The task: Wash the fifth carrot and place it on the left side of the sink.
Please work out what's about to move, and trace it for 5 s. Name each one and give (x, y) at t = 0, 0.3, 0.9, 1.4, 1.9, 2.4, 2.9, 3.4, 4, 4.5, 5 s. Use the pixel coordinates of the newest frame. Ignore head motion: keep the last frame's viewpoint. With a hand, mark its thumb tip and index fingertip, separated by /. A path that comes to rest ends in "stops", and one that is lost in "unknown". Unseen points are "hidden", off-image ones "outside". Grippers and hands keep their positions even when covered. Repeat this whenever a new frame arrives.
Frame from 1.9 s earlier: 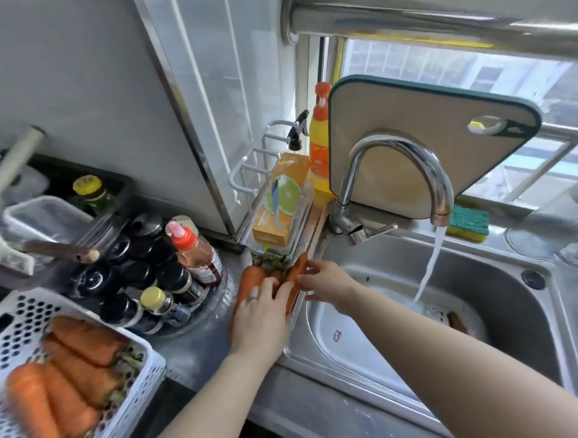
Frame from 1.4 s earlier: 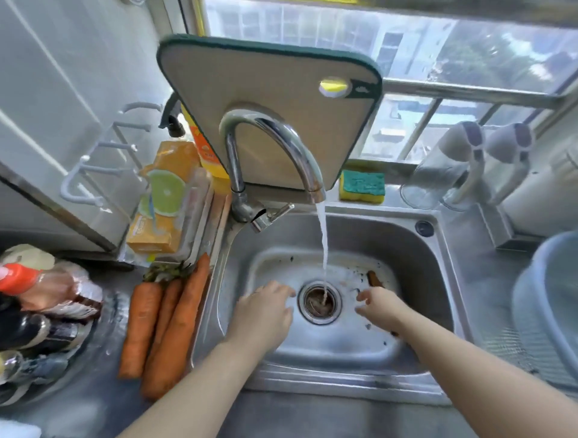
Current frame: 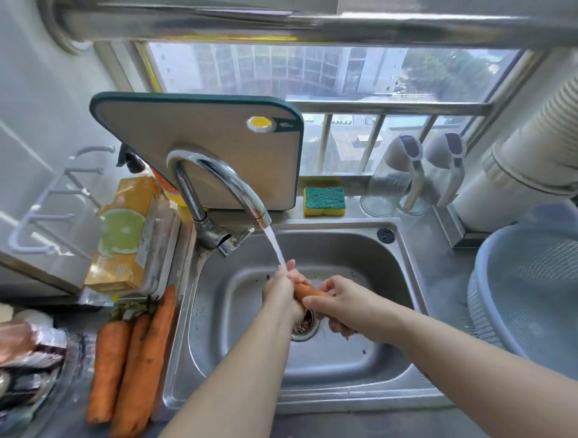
single carrot with short stem: (309, 294) (312, 298) (308, 288) (309, 284) (302, 284) (289, 280) (298, 277) (291, 268) (291, 273) (290, 270) (287, 280)
left hand: (284, 266)/(295, 263) (294, 272)/(299, 277) (278, 265)/(299, 268) (293, 265)/(288, 266) (280, 261)/(291, 268) (286, 265)/(298, 270) (276, 280)/(260, 265) (299, 264)/(299, 268) (292, 262)/(306, 271) (288, 264)/(298, 275) (277, 272)/(294, 285)
right hand: (301, 298)/(316, 308) (305, 290)/(308, 304) (306, 291)/(315, 303) (312, 292)/(319, 276) (297, 292)/(301, 299) (287, 273)/(295, 294) (299, 280)/(305, 274) (281, 252)/(288, 260) (289, 246)/(292, 251) (284, 251)/(286, 256) (278, 268)/(283, 262)

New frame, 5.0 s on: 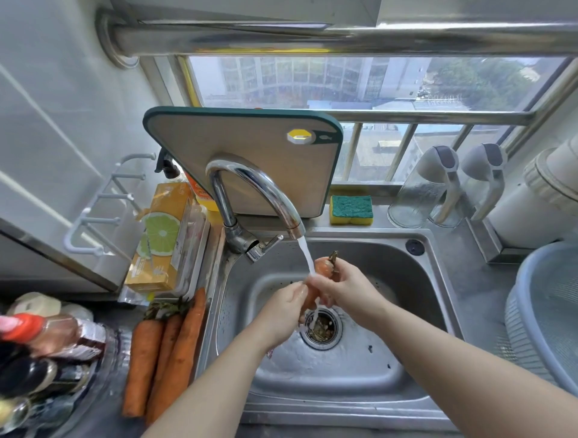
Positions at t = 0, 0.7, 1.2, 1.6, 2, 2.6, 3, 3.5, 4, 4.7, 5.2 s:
single carrot with short stem: (314, 289) (303, 291) (299, 295) (300, 293) (304, 291) (300, 291) (295, 299) (303, 283) (309, 289) (298, 285) (298, 286)
left hand: (306, 281)/(323, 295) (295, 264)/(316, 305) (295, 266)/(308, 306) (299, 264)/(308, 303) (298, 267)/(313, 289) (294, 257)/(315, 292) (304, 258)/(317, 294) (312, 274)/(303, 276) (305, 265)/(318, 298) (318, 285)/(310, 300) (318, 283)/(314, 302)
right hand: (307, 277)/(311, 271) (302, 280)/(296, 272) (307, 276)/(297, 269) (314, 257)/(302, 268) (303, 269)/(301, 270) (304, 264)/(301, 273) (302, 275)/(297, 272) (313, 256)/(310, 266) (312, 259)/(311, 274) (304, 262)/(304, 274) (309, 277)/(302, 274)

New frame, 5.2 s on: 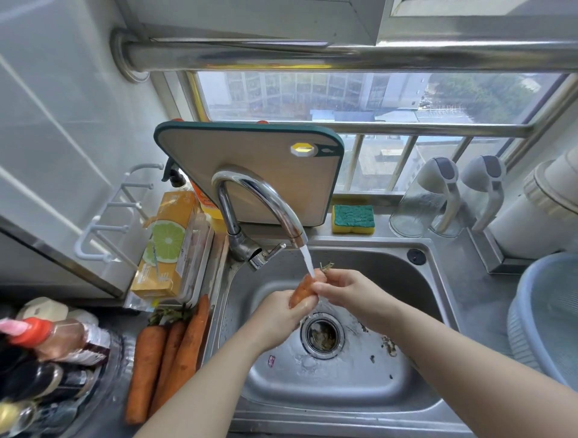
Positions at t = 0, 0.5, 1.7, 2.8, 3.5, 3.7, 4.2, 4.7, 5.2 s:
single carrot with short stem: (300, 294) (308, 292) (304, 297) (299, 307) (309, 292) (310, 283) (311, 280) (313, 278) (316, 283)
left hand: (319, 291)/(315, 310) (322, 297)/(314, 308) (301, 268)/(315, 305) (300, 273)/(316, 308) (316, 279)/(326, 289) (317, 293)/(317, 281) (309, 269)/(320, 284) (321, 283)/(317, 292) (310, 266)/(313, 300)
right hand: (311, 285)/(304, 283) (322, 259)/(309, 275) (310, 288)/(307, 279) (307, 258)/(302, 282) (312, 259)/(308, 267) (317, 263)/(314, 266) (317, 254)/(316, 261) (319, 267)/(318, 270) (338, 286)/(330, 266)

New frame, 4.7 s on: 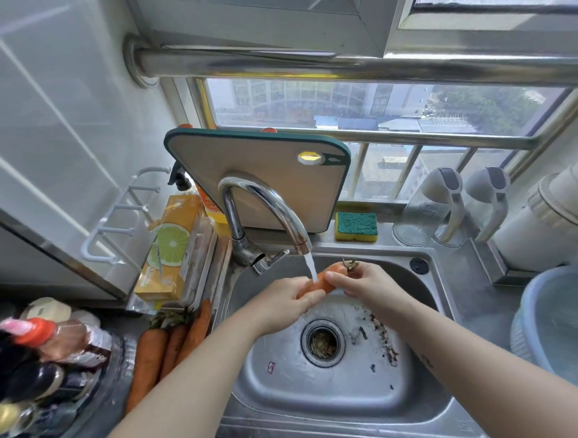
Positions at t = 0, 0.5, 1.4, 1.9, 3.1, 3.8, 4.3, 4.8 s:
single carrot with short stem: (316, 285) (319, 290) (319, 296) (318, 289) (324, 298) (309, 289) (323, 298) (223, 317)
left hand: (324, 290)/(320, 300) (314, 273)/(316, 308) (333, 303)/(318, 313) (296, 291)/(299, 281) (334, 309)/(323, 305) (313, 298)/(310, 278) (329, 312)/(332, 287) (222, 326)/(208, 308)
right hand: (323, 274)/(321, 277) (341, 294)/(333, 274) (331, 303)/(317, 288) (316, 291)/(331, 292) (347, 297)/(345, 294) (315, 297)/(313, 279) (334, 298)/(328, 271) (272, 330)/(270, 325)

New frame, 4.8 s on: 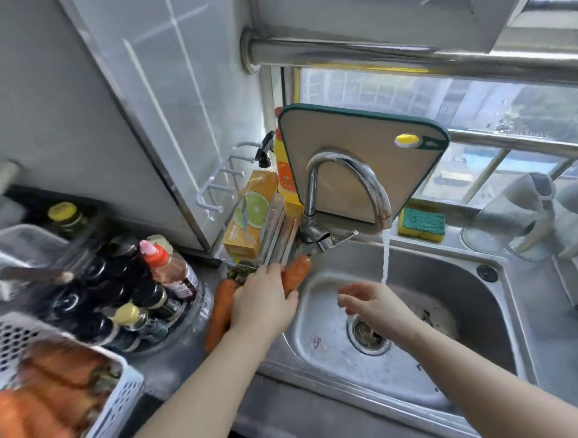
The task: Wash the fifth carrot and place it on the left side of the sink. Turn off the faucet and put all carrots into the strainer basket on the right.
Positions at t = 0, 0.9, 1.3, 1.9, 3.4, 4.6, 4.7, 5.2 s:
single carrot with short stem: (287, 282) (233, 314) (233, 314) (233, 314) (233, 314) (248, 313) (248, 312) (253, 312)
bunch of carrots: (230, 313) (230, 313) (230, 313) (230, 313) (230, 313) (251, 321) (252, 320) (258, 321)
left hand: (297, 282)/(284, 266) (373, 272)/(385, 286) (395, 259)/(395, 274) (350, 245)/(354, 231) (285, 286)/(292, 264) (265, 307)/(224, 283) (267, 305)/(228, 282) (262, 296)/(240, 292)
right hand: (338, 296)/(335, 293) (393, 248)/(381, 274) (409, 259)/(418, 284) (380, 252)/(368, 266) (316, 321)/(315, 314) (250, 301)/(255, 306) (249, 299)/(254, 306) (247, 289)/(252, 303)

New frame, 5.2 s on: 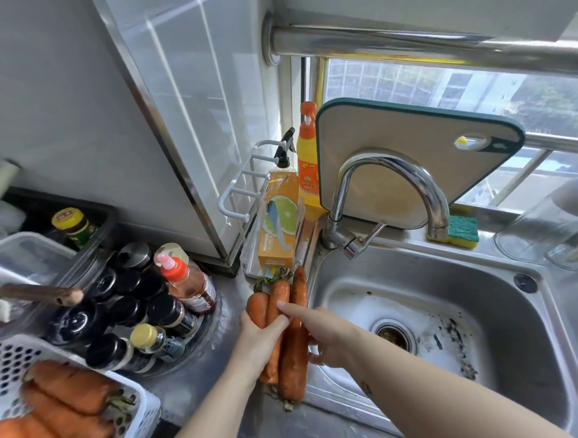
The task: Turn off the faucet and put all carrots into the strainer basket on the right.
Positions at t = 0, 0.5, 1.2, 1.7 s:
single carrot with short stem: (275, 325) (306, 327) (539, 295) outside
bunch of carrots: (281, 334) (312, 337) (548, 290) outside
left hand: (293, 313)/(264, 305) (321, 312)/(293, 317) outside/(554, 267) outside
right hand: (276, 304)/(279, 319) (301, 305)/(308, 318) outside outside

